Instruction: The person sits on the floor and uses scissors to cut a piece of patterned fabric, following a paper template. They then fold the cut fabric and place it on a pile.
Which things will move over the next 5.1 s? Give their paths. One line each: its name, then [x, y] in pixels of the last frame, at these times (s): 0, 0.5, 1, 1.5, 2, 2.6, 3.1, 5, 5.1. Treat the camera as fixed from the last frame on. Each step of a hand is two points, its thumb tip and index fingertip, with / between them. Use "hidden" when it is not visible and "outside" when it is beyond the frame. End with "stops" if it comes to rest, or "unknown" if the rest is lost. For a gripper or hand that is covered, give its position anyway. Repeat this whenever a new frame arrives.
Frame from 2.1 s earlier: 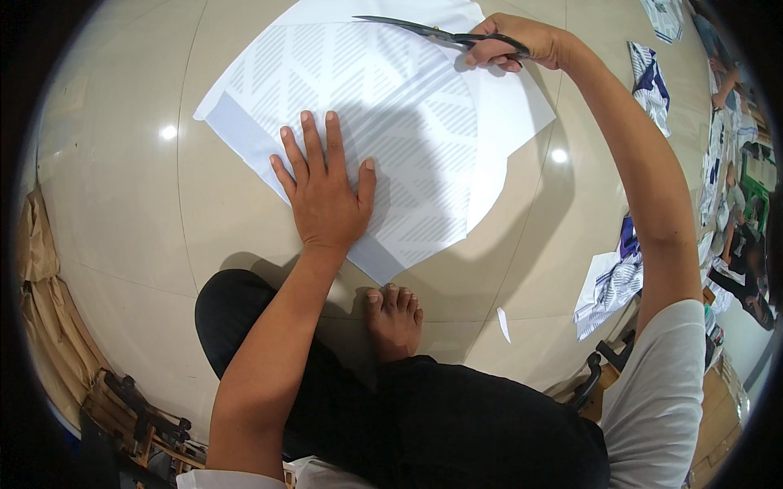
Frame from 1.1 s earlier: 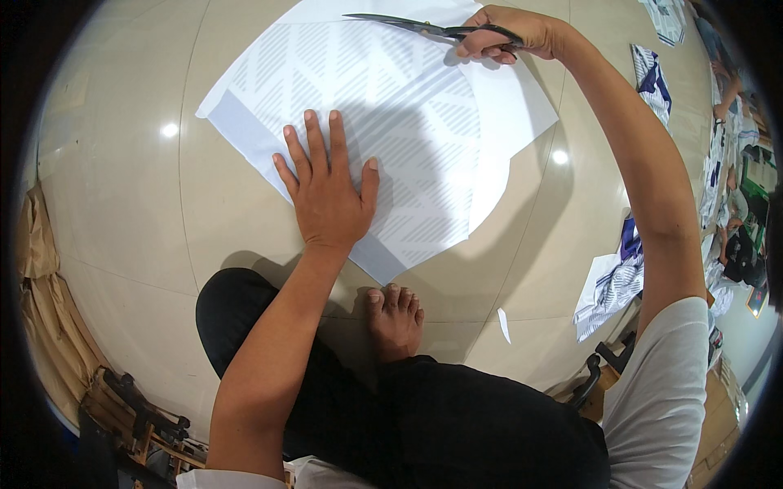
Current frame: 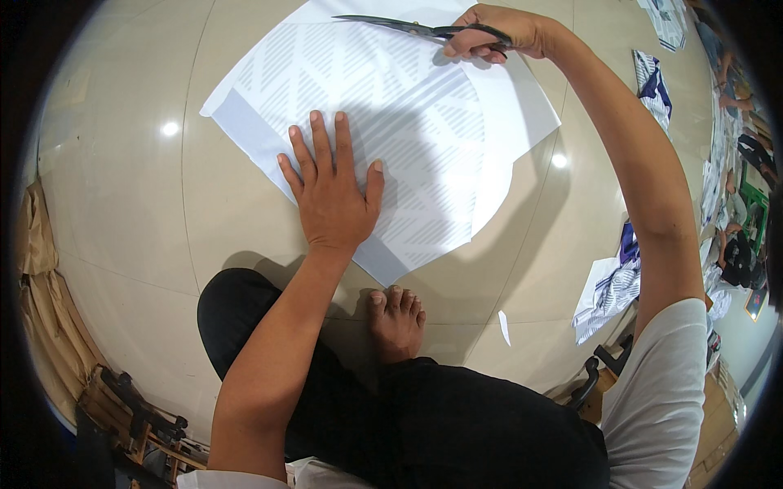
black scissors: [431, 31] [422, 29] [414, 30] [400, 27] [385, 24] [379, 23] [374, 25] [505, 33] [523, 50]
white fabric offcut: [521, 108] [521, 108] [521, 108] [521, 108] [521, 108] [521, 108] [521, 108] [500, 63] [514, 77]
right hand: [448, 55]/[468, 57] [440, 54]/[459, 57] [432, 57]/[452, 57] [417, 54]/[438, 55] [401, 49]/[422, 51] [396, 46]/[417, 48] [395, 49]/[414, 47] [506, 64]/[524, 64] [517, 77]/[535, 79]

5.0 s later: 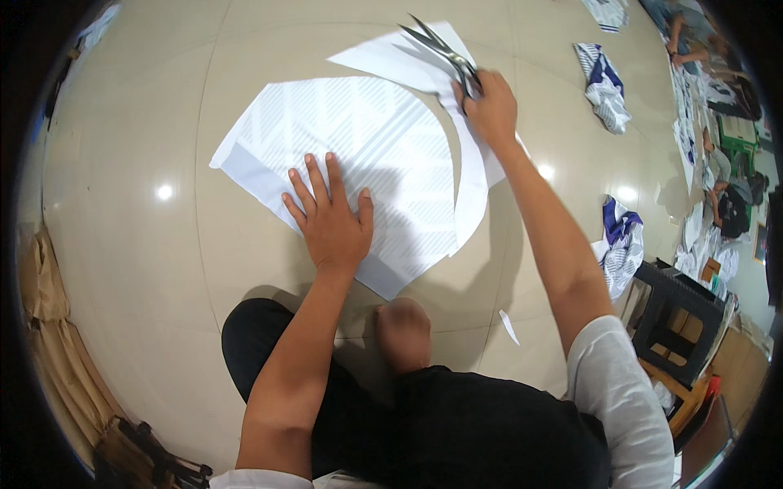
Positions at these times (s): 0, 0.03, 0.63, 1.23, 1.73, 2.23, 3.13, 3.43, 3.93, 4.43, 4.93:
black scissors: [455, 60] [473, 71] [528, 354] [522, 306] [520, 288] [543, 213] [551, 134] [528, 191] [447, 295] [419, 315] [410, 308]
patterned fabric piece with navy band: [355, 171] [355, 171] [358, 174] [363, 170] [419, 159] [456, 165] [479, 168] [483, 173] [494, 172] [481, 166] [483, 170]
white fabric offcut: [450, 88] [465, 97] [513, 349] [529, 374] stops
left hand: [365, 192]/[331, 156] [364, 192]/[330, 156] [361, 183]/[328, 149] [416, 232]/[408, 184] [495, 205]/[477, 160] [442, 191]/[438, 147] [382, 206]/[364, 180] [392, 243]/[370, 235] [402, 236]/[386, 237] [393, 235]/[366, 217] [398, 242]/[367, 223]
right hand: [461, 87]/[477, 84] [473, 97]/[488, 94] [519, 362]/[527, 362] [510, 321]/[517, 324] [508, 308]/[515, 309] [526, 233]/[541, 234] [544, 157]/[564, 150] [503, 217]/[518, 216] [431, 320]/[429, 327] [410, 335]/[404, 345] [400, 333]/[395, 343]

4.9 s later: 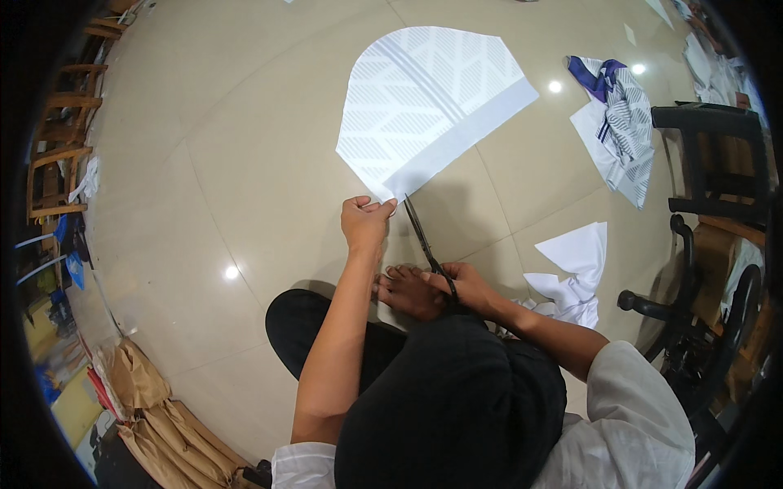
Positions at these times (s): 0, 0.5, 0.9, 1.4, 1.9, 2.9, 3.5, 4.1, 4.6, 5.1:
black scissors: [427, 249] [421, 245] [415, 237] [414, 236] [413, 237] [412, 232] [411, 230] [416, 224] [420, 219] [421, 219]
right hand: [424, 275]/[432, 288] [416, 267]/[422, 281] [411, 263]/[418, 277] [409, 260]/[420, 277] [409, 261]/[420, 276] [407, 256]/[418, 271] [412, 260]/[422, 270] [420, 251]/[427, 257] [430, 247]/[444, 251] [432, 245]/[450, 249]

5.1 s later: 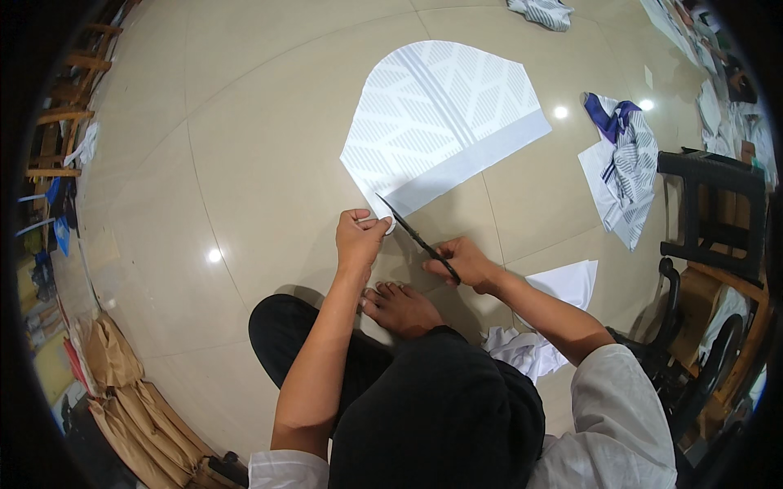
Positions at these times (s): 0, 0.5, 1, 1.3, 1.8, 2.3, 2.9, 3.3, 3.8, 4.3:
black scissors: [417, 238] [409, 226] [403, 222] [403, 221] [397, 214] [392, 208] [389, 203] [388, 200] [384, 197] [383, 194]
right hand: [425, 266]/[442, 271] [418, 254]/[435, 263] [412, 248]/[429, 256] [411, 248]/[427, 255] [402, 240]/[418, 248] [398, 232]/[413, 240] [395, 228]/[411, 236] [392, 224]/[408, 233] [390, 223]/[401, 230] [389, 220]/[402, 227]

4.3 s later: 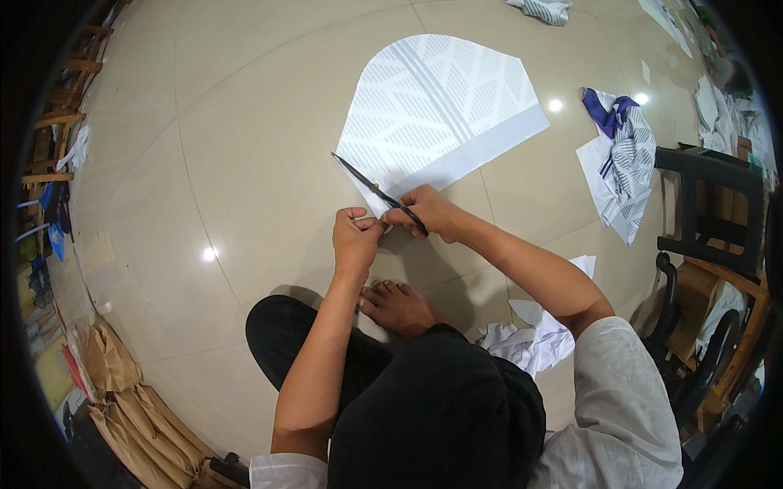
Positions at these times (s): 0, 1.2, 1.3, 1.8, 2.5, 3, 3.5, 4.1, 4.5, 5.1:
black scissors: [379, 192] [557, 285] [557, 290] [548, 297] [552, 303] [555, 296] stops
patterned fabric piece with navy band: [436, 116] [446, 108] [438, 105] [378, 125] [463, 139] [463, 144] [415, 137] [418, 140] [414, 139] [428, 137]
left hand: [383, 223]/[363, 213] [406, 201]/[401, 185] [386, 190]/[383, 180] [295, 165]/[271, 165] [477, 179]/[464, 135] [408, 165]/[396, 165] [404, 164]/[392, 147] [449, 196]/[446, 190] [444, 198]/[441, 193] [455, 193]/[452, 177]
right hand: [385, 218]/[398, 225] [548, 305]/[551, 310] [544, 308]/[548, 314] [532, 318]/[548, 321] [534, 309]/[546, 303] [490, 183]/[509, 169] [479, 197]/[490, 187] [461, 179]/[459, 190] [452, 175]/[450, 180] [453, 164]/[460, 170]

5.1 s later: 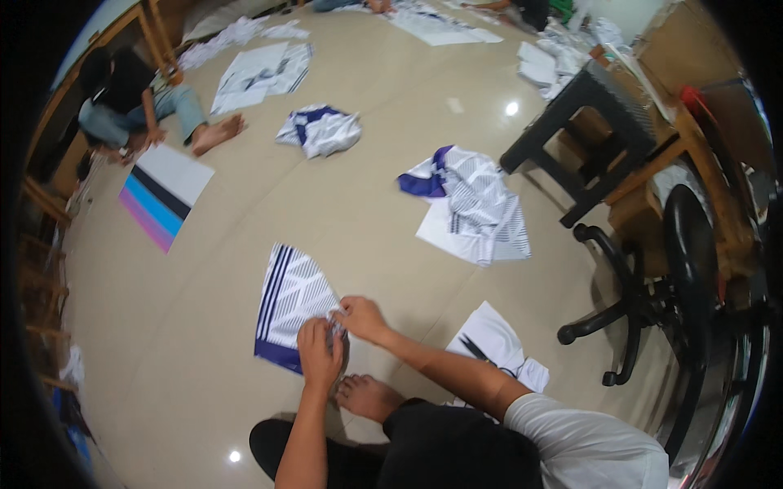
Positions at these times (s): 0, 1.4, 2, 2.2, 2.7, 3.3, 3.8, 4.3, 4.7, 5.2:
black scissors: [480, 353] [494, 361] [459, 359] [419, 353] [405, 345] [404, 343] [405, 345] [400, 340] [401, 342] [396, 336]
left hand: [337, 334]/[329, 324] [374, 340]/[363, 322] [371, 336]/[367, 332] stops
right hand: [331, 312]/[343, 312] [505, 387]/[509, 373] [456, 382]/[467, 382] [424, 370]/[440, 376] [410, 361]/[427, 366] [412, 361]/[428, 365] [414, 365]/[430, 368] [408, 358]/[421, 363] [409, 361]/[419, 366] [403, 355]/[417, 360]

